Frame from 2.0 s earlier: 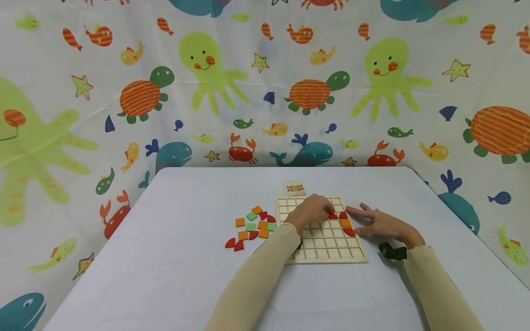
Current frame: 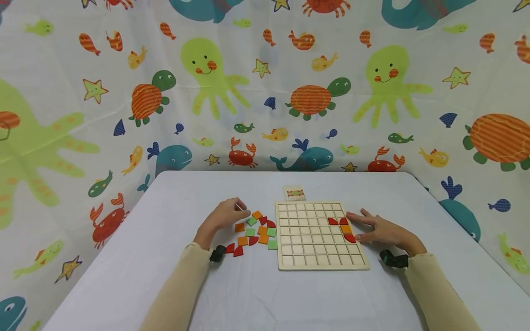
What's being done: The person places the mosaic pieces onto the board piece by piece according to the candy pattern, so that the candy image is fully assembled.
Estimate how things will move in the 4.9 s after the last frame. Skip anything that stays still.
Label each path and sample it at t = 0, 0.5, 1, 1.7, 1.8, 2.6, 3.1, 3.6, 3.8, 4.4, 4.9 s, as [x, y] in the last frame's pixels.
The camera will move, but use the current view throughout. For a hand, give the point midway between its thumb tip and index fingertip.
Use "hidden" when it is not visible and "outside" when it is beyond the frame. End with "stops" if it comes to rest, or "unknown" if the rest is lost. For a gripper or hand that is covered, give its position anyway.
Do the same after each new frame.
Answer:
light green square tile: [252, 222] [252, 220] [249, 211] [264, 198] [267, 197] [296, 204] [314, 209] [327, 221] [329, 226] [332, 231] [333, 231]
left hand: [242, 214] [245, 224] [243, 214] [258, 201] [262, 200] [292, 206] [310, 211] [323, 223] [326, 228] [326, 232] [327, 233]

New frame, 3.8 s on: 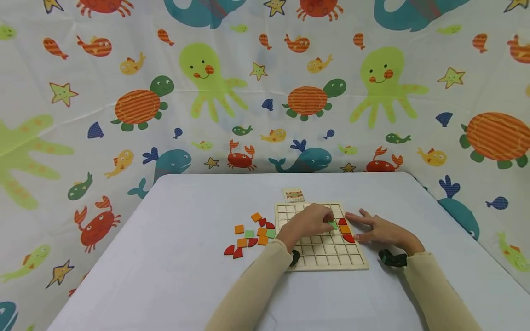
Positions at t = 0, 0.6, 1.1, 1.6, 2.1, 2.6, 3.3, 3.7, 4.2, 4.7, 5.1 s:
left hand: [330, 227] [330, 231] [331, 232] [333, 232] [332, 225] [303, 201] [270, 207] [261, 218] [256, 222] stops

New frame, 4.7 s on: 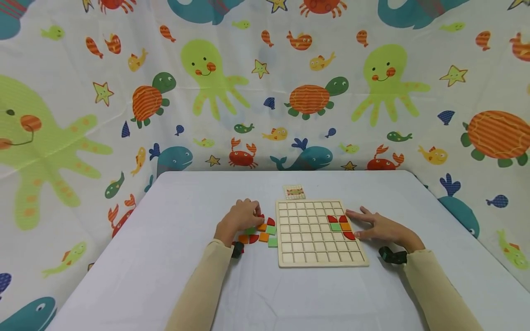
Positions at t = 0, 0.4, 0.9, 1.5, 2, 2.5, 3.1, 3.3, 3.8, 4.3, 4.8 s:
red quarter-circle tile: [262, 217] [264, 216] [268, 212] [274, 202] [286, 203] [300, 203] [322, 212] [328, 214] [336, 223] [332, 218] [330, 218]
left hand: [256, 222] [259, 220] [262, 211] [269, 200] [279, 202] [292, 202] [315, 210] [321, 211] [330, 221] [327, 216] [325, 214]

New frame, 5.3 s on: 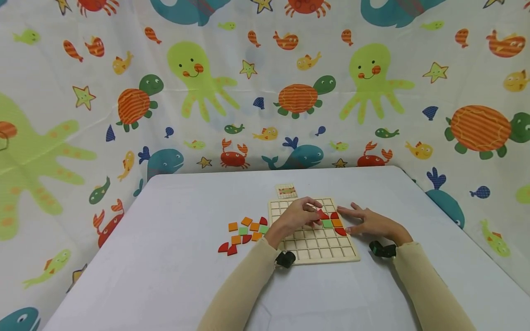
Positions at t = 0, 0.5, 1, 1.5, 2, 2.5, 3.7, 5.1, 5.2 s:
red quarter-circle tile: [321, 214] [322, 212] [327, 214] [326, 215] [326, 217] [327, 222] [329, 231] stops
left hand: [317, 212] [319, 215] [322, 214] [321, 218] [322, 216] [323, 222] [325, 232] [320, 206] [314, 199]

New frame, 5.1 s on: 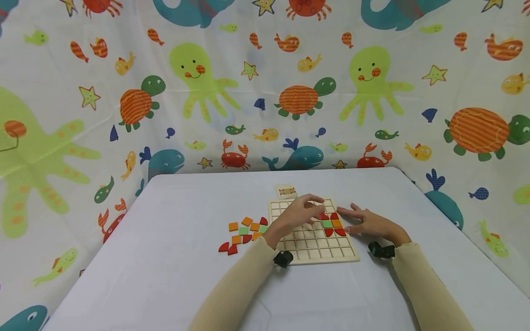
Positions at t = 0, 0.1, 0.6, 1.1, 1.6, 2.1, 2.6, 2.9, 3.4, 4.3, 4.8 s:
orange square tile: [247, 222] [247, 222] [247, 222] [247, 222] [247, 222] [247, 220] [246, 210] [252, 200] [278, 194] [314, 210] [315, 215]
left hand: [320, 206] [315, 199] [276, 189] [258, 194] [246, 213] [242, 222] [242, 211] [247, 198] [272, 194] [308, 209] [310, 213]

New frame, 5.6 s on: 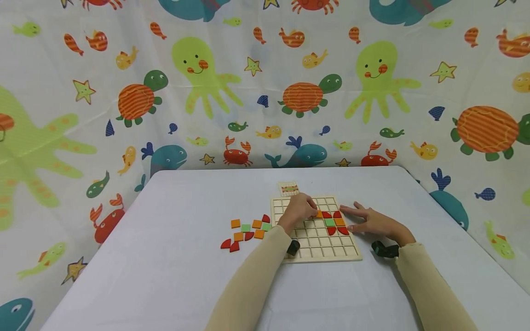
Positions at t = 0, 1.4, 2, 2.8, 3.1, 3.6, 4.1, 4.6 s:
light green square tile: [246, 228] [246, 228] [246, 228] [243, 229] [243, 228] [242, 212] [253, 203] [276, 201]
left hand: [313, 213] [293, 195] [257, 197] [237, 233] [236, 229] [236, 212] [246, 201] [270, 199]

